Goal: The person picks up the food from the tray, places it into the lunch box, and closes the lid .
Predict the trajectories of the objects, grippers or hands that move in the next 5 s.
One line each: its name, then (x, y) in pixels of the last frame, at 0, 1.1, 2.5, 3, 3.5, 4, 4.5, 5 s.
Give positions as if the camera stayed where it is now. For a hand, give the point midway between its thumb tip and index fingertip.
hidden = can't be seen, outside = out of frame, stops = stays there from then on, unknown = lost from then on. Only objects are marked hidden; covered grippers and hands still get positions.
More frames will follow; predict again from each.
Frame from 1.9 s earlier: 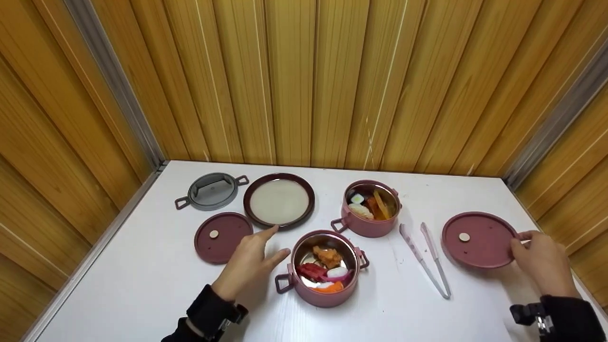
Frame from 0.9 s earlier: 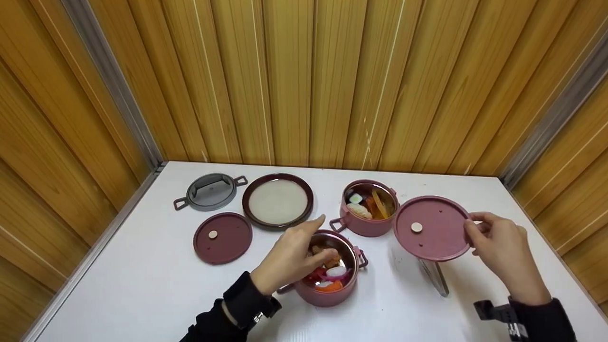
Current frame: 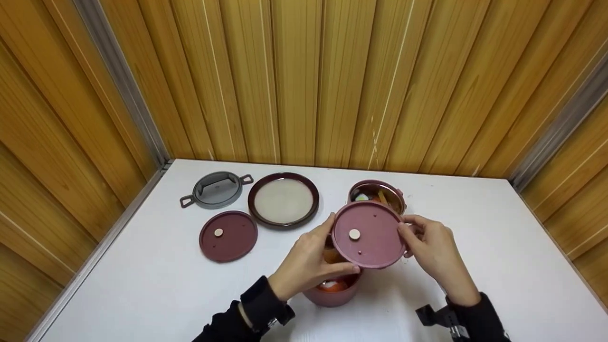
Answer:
round mauve lid with white valve: (369, 235) (331, 256) (331, 262) stops
left hand: (354, 242) (317, 262) (317, 256) (333, 256) unknown
right hand: (402, 225) (361, 249) (364, 243) (348, 242) (346, 245) stops

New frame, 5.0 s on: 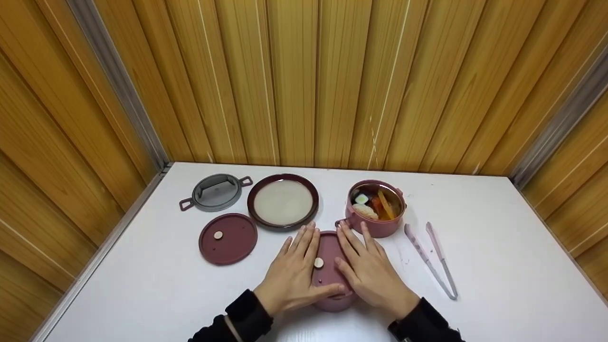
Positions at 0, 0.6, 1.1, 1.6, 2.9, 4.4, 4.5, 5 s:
right hand: (343, 247) (341, 247) (341, 247) (341, 247) (342, 250) (353, 247) stops

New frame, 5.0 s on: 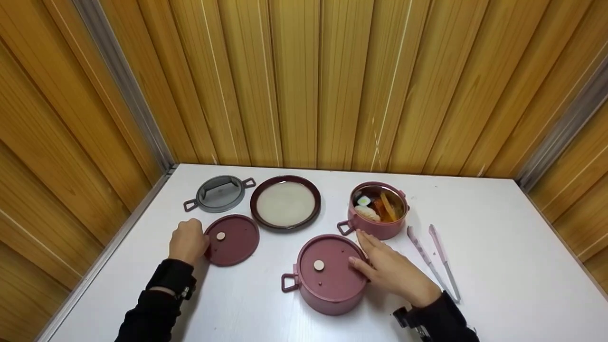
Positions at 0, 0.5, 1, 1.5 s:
round maroon lid with white valve: (231, 239) (229, 239) (230, 233) (242, 224)
left hand: (206, 239) (204, 240) (202, 235) (213, 224)
right hand: (358, 248) (361, 246) (362, 242) (358, 235)

